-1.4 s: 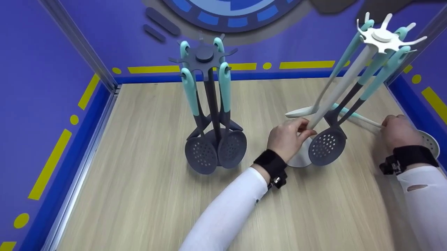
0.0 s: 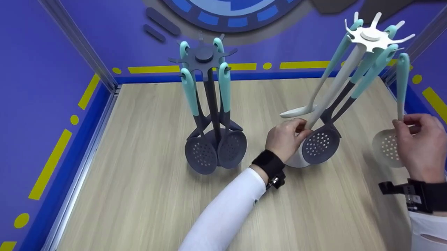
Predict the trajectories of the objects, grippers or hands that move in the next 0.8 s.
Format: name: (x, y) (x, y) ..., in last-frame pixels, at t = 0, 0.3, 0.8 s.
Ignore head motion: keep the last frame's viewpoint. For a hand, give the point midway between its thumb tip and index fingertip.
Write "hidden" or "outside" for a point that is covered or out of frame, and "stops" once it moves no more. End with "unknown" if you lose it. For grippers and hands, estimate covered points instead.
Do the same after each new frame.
white slotted skimmer with teal handle: (400, 115) (408, 115) (409, 122)

